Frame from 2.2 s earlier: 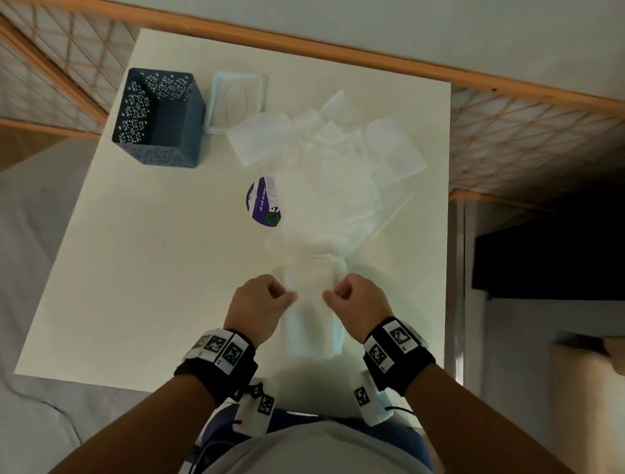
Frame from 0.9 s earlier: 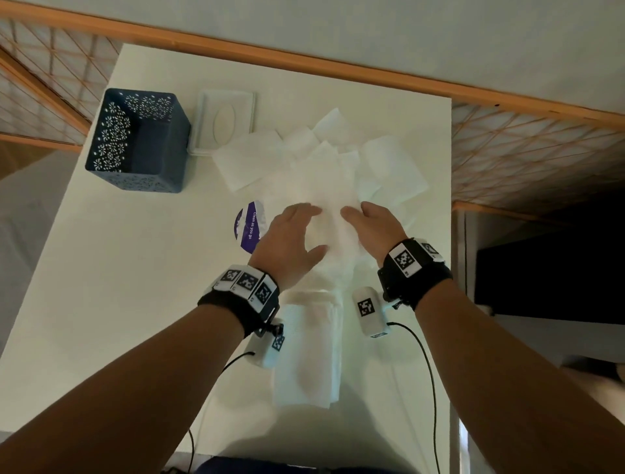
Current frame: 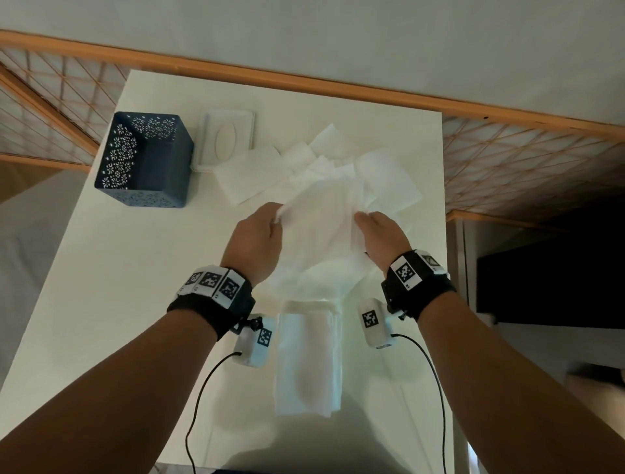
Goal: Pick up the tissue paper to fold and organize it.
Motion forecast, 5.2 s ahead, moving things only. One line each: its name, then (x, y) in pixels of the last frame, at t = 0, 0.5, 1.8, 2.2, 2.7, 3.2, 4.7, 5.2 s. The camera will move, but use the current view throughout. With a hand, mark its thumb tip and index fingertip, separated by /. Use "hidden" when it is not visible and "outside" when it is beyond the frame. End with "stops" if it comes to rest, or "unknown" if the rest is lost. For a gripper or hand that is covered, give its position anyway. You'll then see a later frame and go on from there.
white tissue sheet: (317, 227) (319, 227) (303, 231) (310, 271) (316, 319) (311, 344) (309, 358) (309, 358)
white tissue sheet: hidden hidden hidden hidden hidden hidden (313, 224) (319, 237)
left hand: (274, 217)/(283, 216) (310, 215)/(315, 226) (330, 239)/(321, 243) (299, 252)/(299, 254) (285, 284)/(288, 297) (281, 324)/(276, 330) (293, 244)/(291, 238) (295, 234)/(297, 219)
right hand: (360, 213)/(357, 227) (327, 223)/(340, 163) (302, 265)/(319, 261) (326, 267)/(334, 245) (324, 314)/(312, 308) (324, 337)/(342, 351) (339, 240)/(338, 235) (344, 235)/(345, 246)

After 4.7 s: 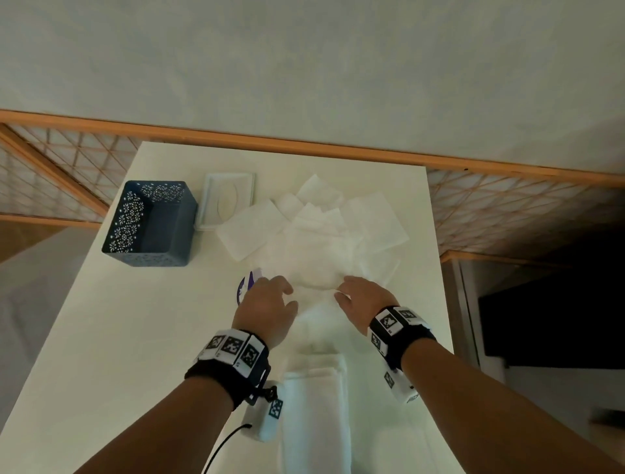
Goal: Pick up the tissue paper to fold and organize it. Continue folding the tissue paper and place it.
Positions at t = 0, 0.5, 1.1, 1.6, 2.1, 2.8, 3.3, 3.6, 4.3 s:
white tissue sheet: (312, 279) (319, 291) (323, 283) (318, 279) (295, 264) (309, 296) (333, 307) (328, 311) (286, 330)
left hand: (294, 299)/(291, 293) (295, 289)/(297, 274) (306, 280)/(301, 280) (288, 274)/(303, 269) (281, 250)/(290, 240) (291, 267)/(299, 255) (320, 311)/(314, 294) (309, 304)/(299, 318) (271, 317)/(281, 322)
right hand: (339, 291)/(338, 286) (344, 287)/(345, 298) (348, 267)/(345, 266) (347, 273)/(344, 254) (352, 231)/(345, 233) (327, 260)/(326, 257) (317, 277)/(319, 279) (330, 280)/(327, 255) (324, 294)/(326, 283)

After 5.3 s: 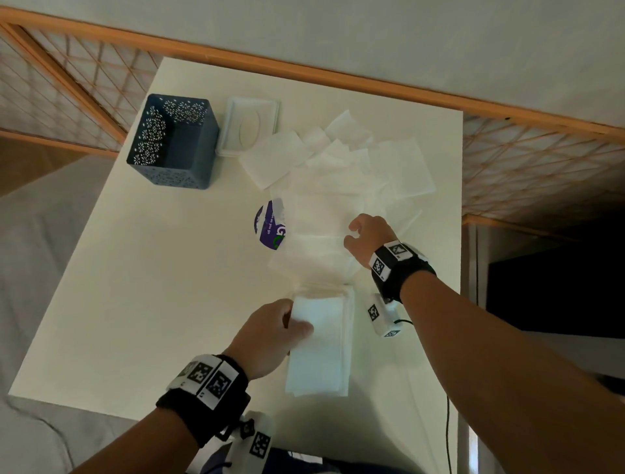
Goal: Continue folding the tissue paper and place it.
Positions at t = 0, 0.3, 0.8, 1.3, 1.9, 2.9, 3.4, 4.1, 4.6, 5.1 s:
white tissue sheet: (324, 220) (324, 220) (319, 219) (335, 210) (346, 229) (332, 311) (326, 350) (322, 353) stops
white tissue sheet: hidden hidden hidden hidden hidden hidden hidden (324, 231) (325, 225) (320, 217)
left hand: (309, 326)/(300, 330) (311, 325)/(280, 330) (309, 296)/(285, 292) (295, 225)/(297, 240) (327, 235)/(325, 250) (328, 302)/(317, 304) (303, 326)/(295, 335) (300, 327)/(290, 335) (294, 293)/(283, 311) (301, 247)/(292, 265)
right hand: (347, 237)/(351, 227) (344, 224)/(347, 206) (336, 217)/(340, 218) (363, 197)/(355, 212) (374, 217)/(370, 217) (342, 288)/(334, 304) (343, 330)/(362, 348) (347, 258)/(351, 239) (352, 243)/(348, 236) (352, 222)/(363, 239)

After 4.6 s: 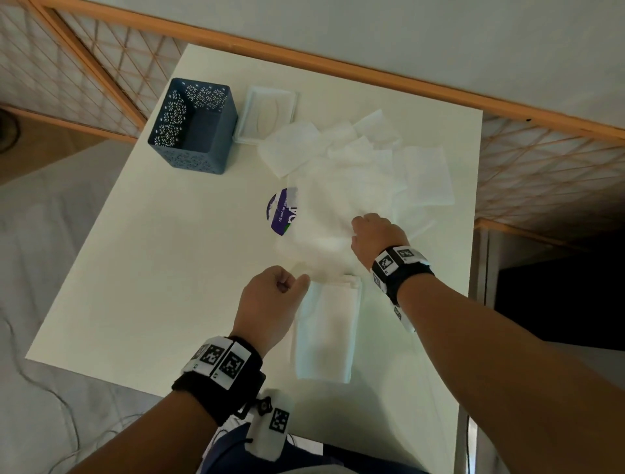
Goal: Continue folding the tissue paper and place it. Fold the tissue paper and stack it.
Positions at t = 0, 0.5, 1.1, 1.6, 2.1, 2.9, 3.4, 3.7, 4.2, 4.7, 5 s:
white tissue sheet: (337, 215) (333, 206) (363, 206) (345, 210) (350, 221) (332, 249) (335, 284) (337, 318) (327, 329) stops
left hand: (303, 277)/(291, 294) (312, 234)/(302, 251) (321, 184)/(340, 212) (328, 206)/(333, 192) (311, 223)/(325, 204) (276, 222)/(308, 217) (309, 275)/(309, 278) (314, 312)/(303, 316) (301, 316)/(285, 330) (296, 282)/(287, 298) (304, 262)/(299, 277)
right hand: (362, 234)/(359, 228) (364, 213)/(373, 231) (385, 204)/(370, 200) (380, 212)/(377, 204) (379, 222)/(379, 207) (362, 232)/(367, 221) (355, 255)/(355, 236) (341, 267)/(340, 259) (324, 285)/(326, 283) (348, 231)/(353, 223) (345, 234)/(355, 201)

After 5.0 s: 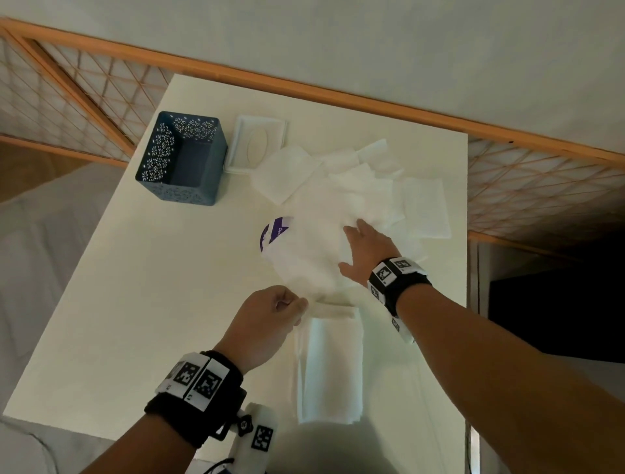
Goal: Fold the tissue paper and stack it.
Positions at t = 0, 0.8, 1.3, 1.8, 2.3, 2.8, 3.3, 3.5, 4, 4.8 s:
white tissue sheet: (337, 235) (341, 220) (345, 235) (335, 247) (337, 253) (314, 238) (312, 223) (320, 236) (312, 267) (333, 322)
white tissue sheet: hidden hidden hidden hidden hidden hidden hidden hidden (286, 301) (280, 269)
left hand: (301, 301)/(297, 316) (317, 244)/(317, 253) (341, 223)/(328, 229) (337, 236)/(332, 244) (321, 230)/(317, 259) (292, 240)/(292, 238) (294, 227)/(301, 223) (293, 235)/(297, 232) (311, 263)/(307, 269) (275, 297)/(228, 282)
right hand: (341, 264)/(349, 229) (364, 209)/(381, 231) (347, 241)/(351, 260) (342, 222)/(342, 237) (341, 224)/(349, 234) (386, 214)/(395, 215) (358, 216)/(352, 202) (391, 218)/(374, 176) (322, 271)/(325, 266) (352, 309)/(355, 304)

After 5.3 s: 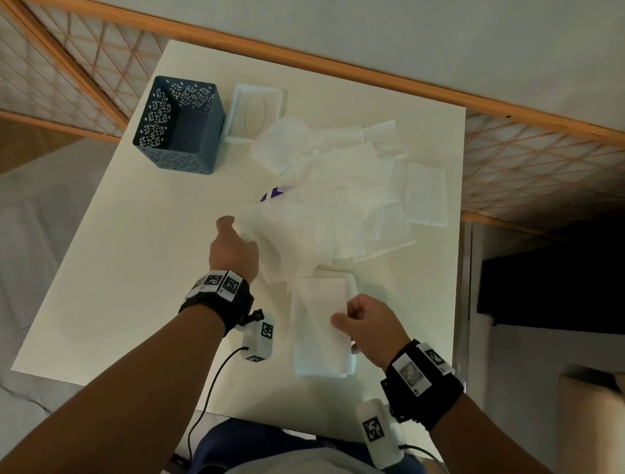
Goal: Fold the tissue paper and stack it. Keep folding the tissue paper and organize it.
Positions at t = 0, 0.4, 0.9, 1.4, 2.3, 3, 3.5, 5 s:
white tissue sheet: (283, 239) (291, 232) (308, 203) (308, 204) (340, 216) (334, 238) (327, 232) (322, 263)
left hand: (247, 243)/(230, 222) (271, 223)/(270, 228) (289, 199)/(291, 207) (297, 189)/(300, 194) (334, 218)/(335, 217) (274, 217)/(287, 225) (290, 216)/(288, 209) (292, 237)/(280, 241)
right hand: (335, 316)/(347, 319) (340, 316)/(355, 320) (336, 314)/(352, 318) (322, 264)/(343, 208) (358, 216)/(366, 234) (372, 234)/(363, 209) (361, 226)/(353, 200) (360, 240)/(354, 236)

